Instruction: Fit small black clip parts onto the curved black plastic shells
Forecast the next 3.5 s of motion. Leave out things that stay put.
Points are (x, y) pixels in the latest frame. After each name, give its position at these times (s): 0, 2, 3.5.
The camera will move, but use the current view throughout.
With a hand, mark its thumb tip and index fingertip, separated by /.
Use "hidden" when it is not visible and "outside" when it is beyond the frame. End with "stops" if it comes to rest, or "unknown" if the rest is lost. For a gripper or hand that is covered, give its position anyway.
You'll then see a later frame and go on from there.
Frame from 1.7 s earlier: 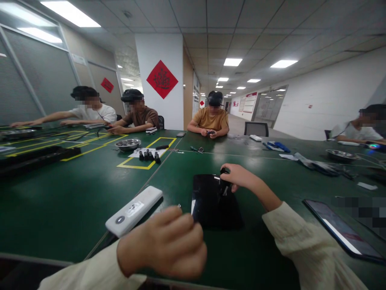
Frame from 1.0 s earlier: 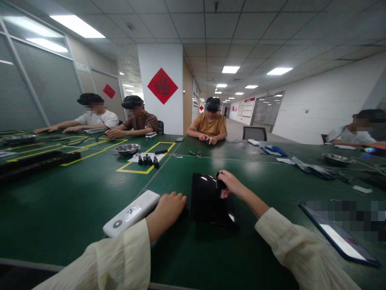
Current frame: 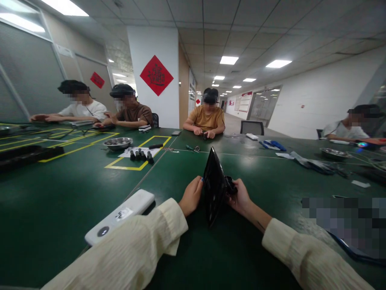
curved black plastic shell: (213, 185) (206, 191) (205, 191)
small black clip part: (230, 187) (223, 189) (220, 188)
left hand: (203, 180)/(203, 188) (203, 182)/(203, 197) (202, 184)/(203, 199)
right hand: (232, 182)/(224, 181) (227, 183)/(217, 182) (225, 177)/(214, 182)

